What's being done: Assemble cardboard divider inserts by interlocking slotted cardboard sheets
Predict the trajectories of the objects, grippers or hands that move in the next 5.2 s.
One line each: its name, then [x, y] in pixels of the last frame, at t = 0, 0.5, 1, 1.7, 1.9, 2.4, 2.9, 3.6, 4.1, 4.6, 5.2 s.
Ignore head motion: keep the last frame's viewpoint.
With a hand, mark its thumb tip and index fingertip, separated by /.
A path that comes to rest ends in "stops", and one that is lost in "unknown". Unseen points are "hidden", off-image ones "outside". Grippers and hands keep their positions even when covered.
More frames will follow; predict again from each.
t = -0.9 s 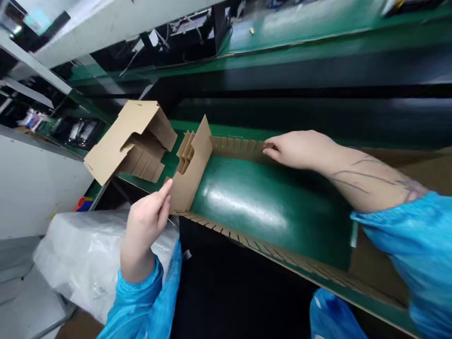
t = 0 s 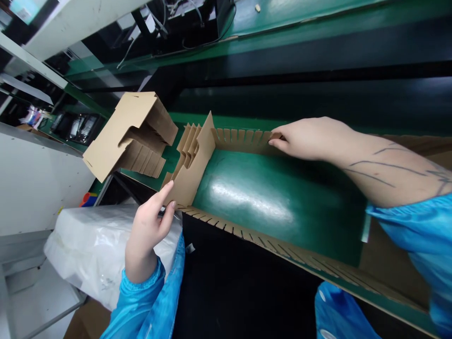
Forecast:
notched cardboard divider sheet: [195, 167] [195, 166] [200, 170] [202, 174] [202, 174] [202, 174] [202, 174] [202, 174] [202, 174] [202, 174] hidden
notched cardboard divider sheet: [115, 133] [115, 133] [115, 133] [115, 133] [115, 133] [116, 137] [98, 115] [174, 165] [179, 163] [190, 164] [196, 166]
left hand: [171, 203]/[172, 182] [172, 208]/[174, 186] [180, 204]/[188, 191] [115, 174]/[107, 166] [106, 174]/[109, 174] [113, 177]/[114, 171] [69, 184]/[74, 177] [134, 191]/[132, 182] [146, 189]/[143, 176] [164, 197]/[163, 178] [173, 202]/[173, 182]

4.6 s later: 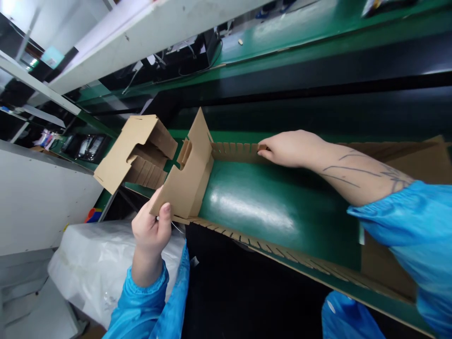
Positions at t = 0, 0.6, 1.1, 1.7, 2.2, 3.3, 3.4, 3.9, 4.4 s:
notched cardboard divider sheet: [189, 175] [193, 176] [198, 178] [198, 180] [202, 179] [203, 179] [204, 179] [201, 176] [207, 175]
left hand: [166, 205]/[164, 188] [174, 210]/[174, 191] [180, 212]/[183, 195] [174, 212]/[179, 191] [184, 201]/[191, 181] [185, 201]/[189, 181] [184, 200]/[188, 181] [182, 197]/[186, 178] [190, 203]/[196, 186]

